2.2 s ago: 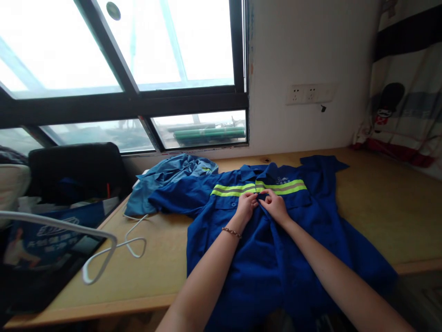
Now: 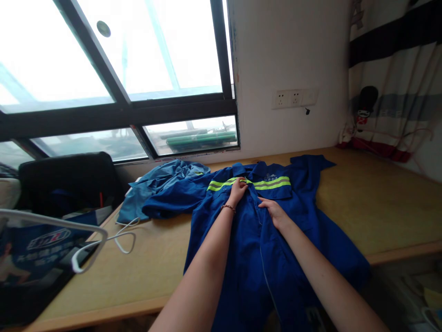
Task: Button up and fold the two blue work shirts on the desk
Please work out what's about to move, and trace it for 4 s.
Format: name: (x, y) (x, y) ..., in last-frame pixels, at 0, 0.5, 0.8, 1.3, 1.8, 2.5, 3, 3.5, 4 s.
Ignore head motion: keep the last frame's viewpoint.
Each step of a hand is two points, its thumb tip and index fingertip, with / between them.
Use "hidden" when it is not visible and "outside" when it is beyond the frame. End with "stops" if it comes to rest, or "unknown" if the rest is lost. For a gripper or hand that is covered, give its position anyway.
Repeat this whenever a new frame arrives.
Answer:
left hand: (250, 186)/(246, 180) (251, 190)/(248, 181) (254, 210)/(255, 205) (251, 208)/(249, 203) (250, 208)/(249, 205) (253, 206)/(251, 208) (250, 205)/(247, 205) (250, 206)/(245, 201) (251, 194)/(247, 190)

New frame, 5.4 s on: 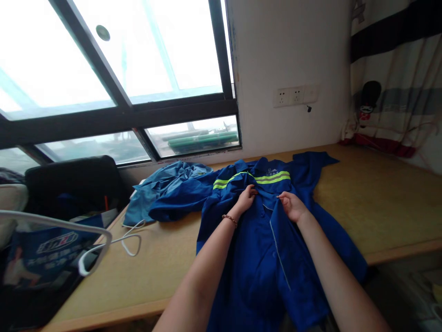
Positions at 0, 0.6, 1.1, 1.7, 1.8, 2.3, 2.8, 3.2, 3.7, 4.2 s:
left hand: (256, 197)/(256, 187) (263, 226)/(261, 221) (260, 214)/(258, 214) (260, 213)/(258, 212) (260, 213)/(258, 212) (263, 215)/(261, 215) (261, 213)/(256, 213) (259, 215)/(254, 211) (259, 217)/(251, 210) (259, 220)/(251, 212)
right hand: (280, 197)/(280, 199) (271, 213)/(268, 209) (268, 210)/(270, 212) (269, 209)/(267, 210) (269, 209)/(267, 210) (264, 214)/(264, 214) (263, 217)/(263, 214) (261, 220)/(260, 215) (265, 226)/(265, 215) (261, 213)/(263, 214)

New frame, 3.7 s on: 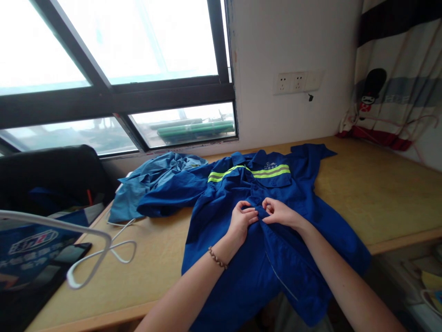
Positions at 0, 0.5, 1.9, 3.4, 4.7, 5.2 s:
dark blue work shirt with reflective stripes: (261, 217) (259, 216) (258, 218) (258, 199) (263, 202) (259, 203)
left hand: (259, 213)/(249, 205) (259, 216)/(250, 207) (262, 219)/(253, 209) (255, 188)/(251, 178) (267, 219)/(268, 212) (256, 209)/(255, 210)
right hand: (264, 221)/(264, 210) (261, 208)/(262, 209) (258, 209)/(266, 217) (256, 197)/(256, 196) unknown

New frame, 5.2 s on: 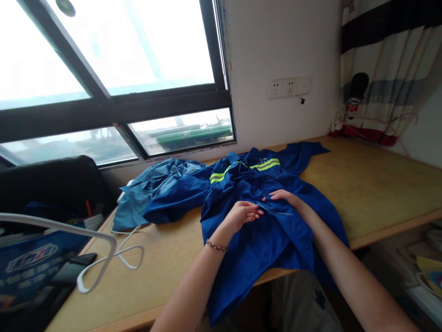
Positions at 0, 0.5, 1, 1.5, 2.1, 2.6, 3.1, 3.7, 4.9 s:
left hand: (259, 206)/(259, 208) (260, 204)/(258, 203) (263, 204)/(258, 202) (261, 204)/(258, 203) (260, 204)/(258, 205) (257, 206)/(251, 207) (257, 204)/(250, 199) (263, 208)/(256, 200) (266, 205)/(263, 194)
right hand: (272, 198)/(265, 198) (272, 200)/(266, 199) (270, 198)/(265, 199) (271, 199)/(265, 200) (261, 207)/(264, 208) (259, 210)/(260, 207) (260, 210)/(259, 200) (263, 199)/(266, 202) (274, 199)/(273, 197)

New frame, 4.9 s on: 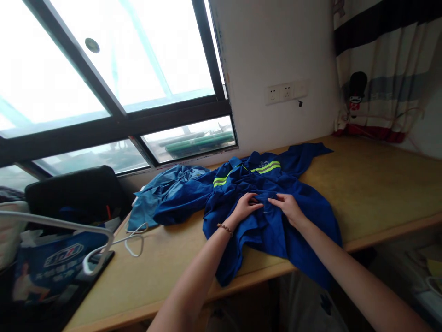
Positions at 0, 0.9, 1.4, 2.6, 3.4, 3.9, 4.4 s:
left hand: (263, 206)/(260, 195) (265, 214)/(260, 199) (275, 225)/(275, 219) (263, 206)/(261, 206) (267, 208)/(263, 209) (264, 207)/(259, 209) (263, 211)/(256, 205)
right hand: (269, 200)/(269, 199) (282, 191)/(277, 191) (288, 188)/(282, 191) (272, 200)/(268, 202) (268, 206)/(269, 209) (264, 213)/(267, 209) (264, 212)/(265, 206)

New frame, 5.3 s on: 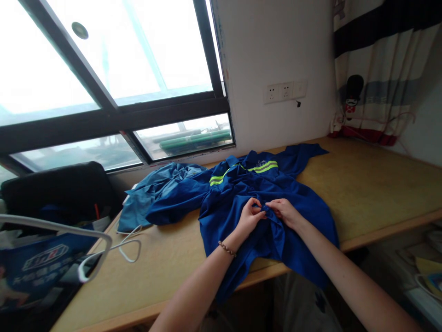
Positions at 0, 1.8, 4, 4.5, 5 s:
dark blue work shirt with reflective stripes: (260, 196) (267, 225) (277, 224) (273, 230) (262, 235)
left hand: (268, 212)/(261, 207) (204, 274)/(209, 264) (229, 207)/(225, 197) (222, 182)/(229, 184) (219, 191)/(225, 190)
right hand: (267, 203)/(274, 211) (343, 196)/(327, 185) (424, 142)/(420, 136) (289, 203)/(277, 199) (267, 208)/(258, 192)

